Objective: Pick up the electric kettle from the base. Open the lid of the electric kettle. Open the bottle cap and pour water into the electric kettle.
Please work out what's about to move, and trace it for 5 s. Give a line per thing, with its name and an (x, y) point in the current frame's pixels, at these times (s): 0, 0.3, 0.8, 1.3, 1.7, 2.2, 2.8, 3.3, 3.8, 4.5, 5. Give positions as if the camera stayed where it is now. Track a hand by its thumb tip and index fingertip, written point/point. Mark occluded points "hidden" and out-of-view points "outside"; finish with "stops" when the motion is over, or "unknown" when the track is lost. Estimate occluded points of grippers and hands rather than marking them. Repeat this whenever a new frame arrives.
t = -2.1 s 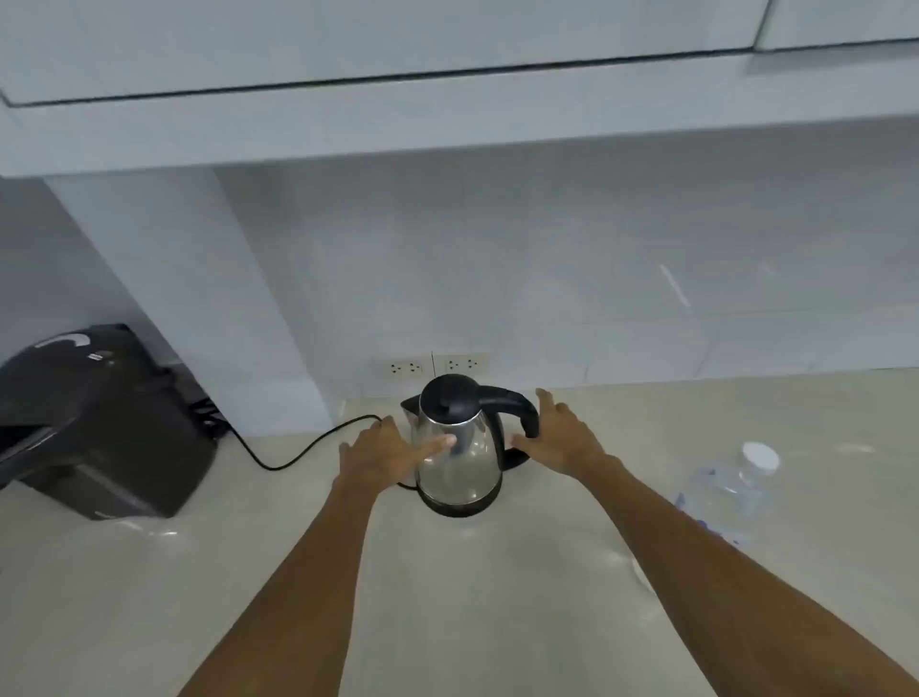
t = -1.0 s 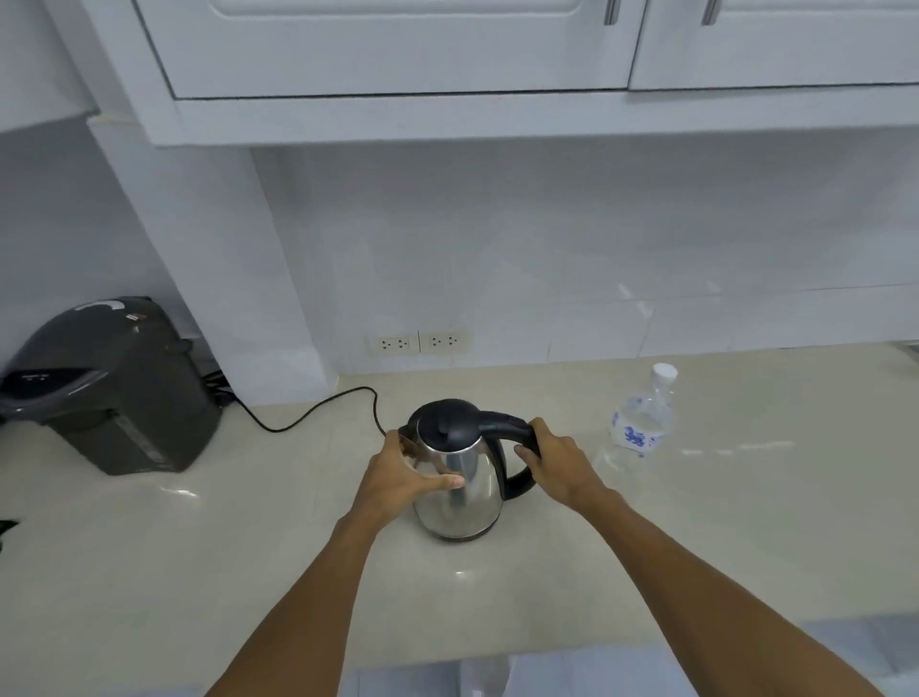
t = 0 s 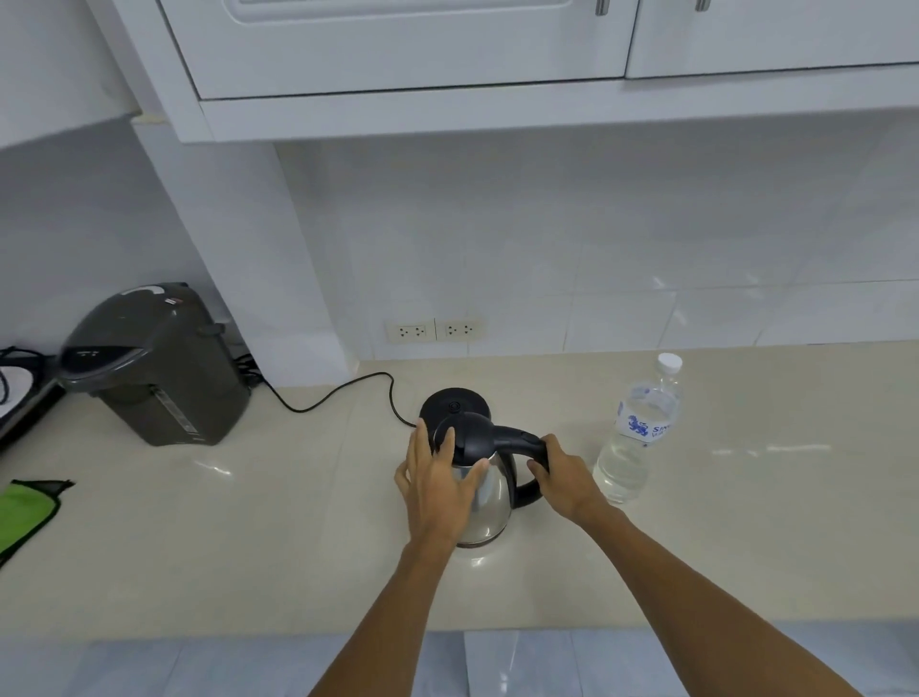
clear plastic water bottle: (638, 433) (638, 433) (638, 433) (638, 433) (638, 433) (637, 431) (644, 459) (545, 547) (429, 514) (340, 522) (343, 505)
white bottle cap: (669, 362) (669, 362) (669, 362) (669, 362) (669, 362) (666, 359) hidden hidden (501, 411) (535, 366) (541, 368)
left hand: (488, 456)/(450, 426) (481, 458)/(449, 424) (509, 445)/(518, 401) (541, 475)/(571, 429) (631, 494)/(631, 448) (682, 445)/(611, 396) (685, 463)/(650, 416) (594, 569)/(561, 493) (469, 528)/(455, 461) (386, 522)/(380, 477) (375, 515)/(376, 480)
right hand: (532, 459)/(538, 452) (532, 460)/(538, 451) (533, 460)/(538, 453) (551, 481)/(547, 467) (673, 471)/(676, 473) (649, 370)/(667, 358) (668, 363)/(700, 372) (563, 424)/(626, 449) (512, 425)/(489, 420) (534, 370)/(523, 363) (540, 376)/(529, 367)

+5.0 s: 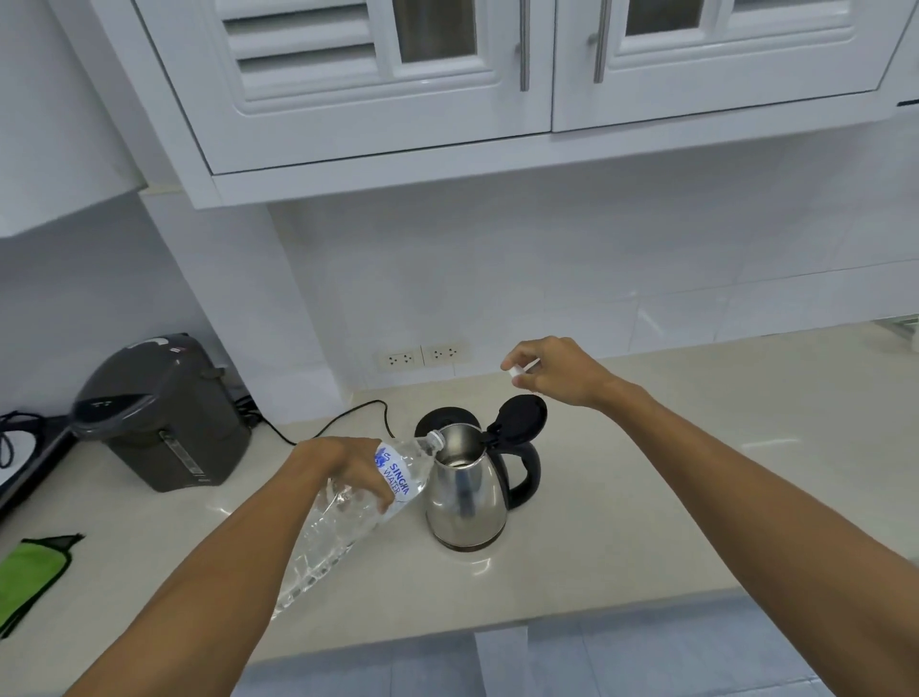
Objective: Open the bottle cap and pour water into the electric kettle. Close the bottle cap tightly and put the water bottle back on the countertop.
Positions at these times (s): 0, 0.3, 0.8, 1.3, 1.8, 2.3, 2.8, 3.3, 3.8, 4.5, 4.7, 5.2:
clear plastic water bottle: (352, 514) (360, 506) (361, 503) (358, 506) (373, 505) (392, 510) (409, 542) (454, 534) (566, 509) (633, 410) (631, 409) (619, 418)
white bottle cap: (515, 371) (526, 369) (520, 370) (504, 375) (466, 396) (442, 410) (457, 437) (530, 425) (601, 412) (640, 352) stops
left hand: (382, 514)/(380, 485) (386, 509)/(388, 486) (387, 507)/(389, 484) (383, 510)/(384, 488) (409, 496)/(399, 459) (425, 508)/(408, 456) (451, 539)/(438, 471) (499, 530)/(473, 459) (616, 504)/(566, 450) (665, 411)/(612, 384) (665, 417)/(607, 383) (613, 473)/(574, 436)
right hand: (515, 377)/(505, 371) (524, 374)/(514, 371) (520, 377)/(511, 371) (503, 381)/(494, 375) (470, 408)/(464, 396) (456, 420)/(433, 405) (468, 449)/(450, 436) (513, 414)/(521, 420) (573, 417)/(612, 413) (629, 363)/(644, 357) (627, 365)/(640, 357) (596, 388)/(606, 387)

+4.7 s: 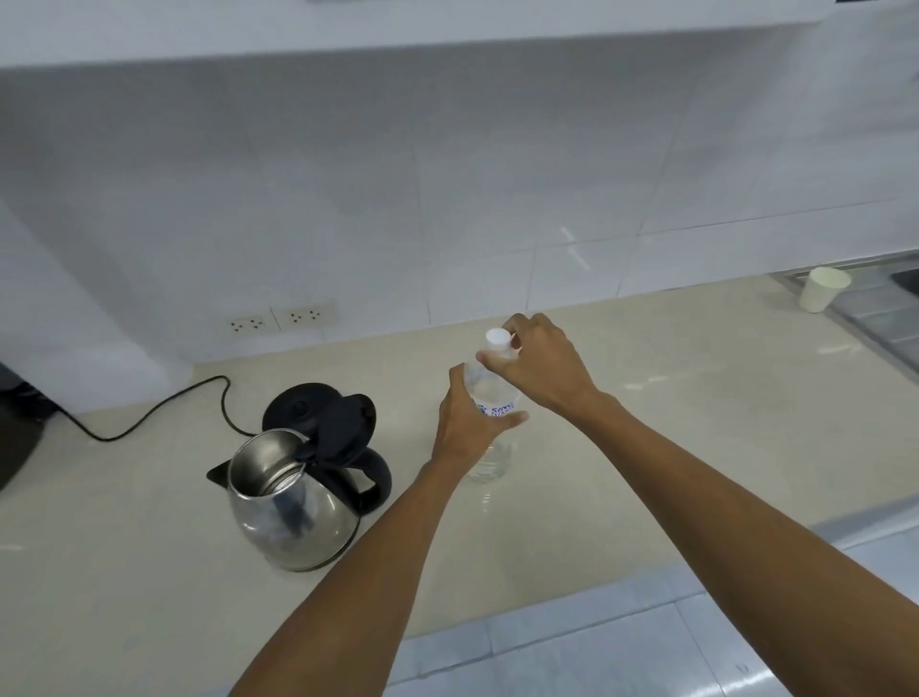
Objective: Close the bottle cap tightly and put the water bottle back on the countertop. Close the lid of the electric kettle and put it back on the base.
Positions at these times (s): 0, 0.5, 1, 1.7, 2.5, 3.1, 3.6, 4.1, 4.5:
steel electric kettle with black lid and handle: (294, 497) (294, 497) (294, 497) (279, 516) (280, 509) (290, 503) (281, 497) (270, 401) (278, 378)
left hand: (530, 414)/(473, 368) (456, 494)/(422, 441) (228, 540)/(185, 507) (235, 515)/(211, 457) (237, 516)/(222, 462) (244, 528)/(240, 471) (233, 523)/(228, 464) (224, 412)/(212, 366) (241, 380)/(227, 346)
right hand: (483, 356)/(503, 343) (430, 396)/(446, 392) (348, 430)/(367, 433) (228, 492)/(249, 462) (232, 469)/(276, 436) (312, 483)/(345, 458) (307, 474)/(340, 460) (292, 366)/(321, 358) (300, 337)/(324, 332)

